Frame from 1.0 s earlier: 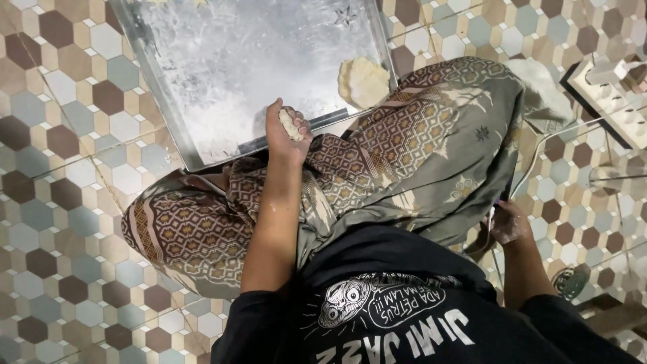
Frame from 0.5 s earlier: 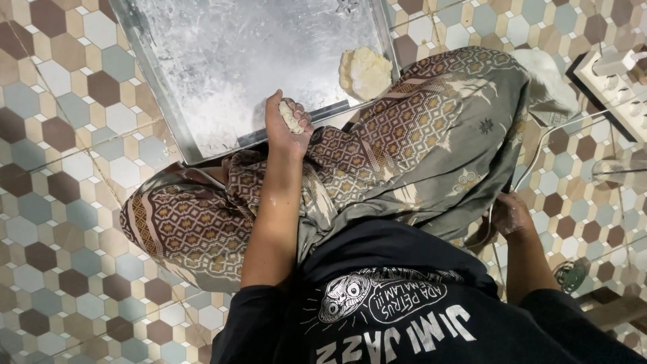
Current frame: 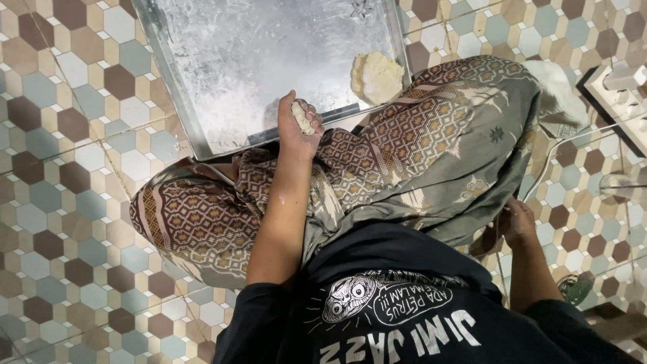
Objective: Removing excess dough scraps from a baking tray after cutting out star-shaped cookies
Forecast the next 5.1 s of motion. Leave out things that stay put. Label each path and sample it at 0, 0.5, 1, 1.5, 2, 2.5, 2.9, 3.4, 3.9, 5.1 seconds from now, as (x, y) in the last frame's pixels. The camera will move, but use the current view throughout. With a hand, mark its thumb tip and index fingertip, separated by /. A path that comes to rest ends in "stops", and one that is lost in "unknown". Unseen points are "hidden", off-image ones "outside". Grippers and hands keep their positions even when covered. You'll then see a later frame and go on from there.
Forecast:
right hand: (509, 196)/(501, 199) (517, 182)/(521, 188) (522, 182)/(520, 187) (515, 179)/(519, 188) (522, 180)/(521, 189) (516, 179)/(521, 189) (526, 181)/(524, 187) (520, 182)/(521, 189) (510, 181)/(520, 190) (514, 179)/(522, 188)

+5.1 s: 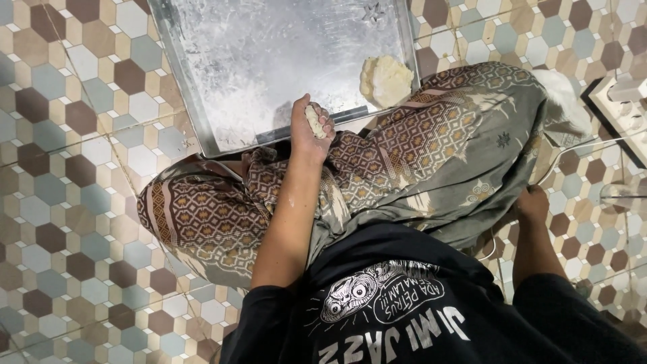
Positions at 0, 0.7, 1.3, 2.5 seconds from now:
left hand: (304, 96)/(311, 112) (304, 96)/(310, 112) (302, 96)/(310, 110) (267, 87)/(294, 83)
right hand: (517, 182)/(524, 191) (516, 180)/(523, 191) (537, 174)/(537, 185) (270, 94)/(282, 98)

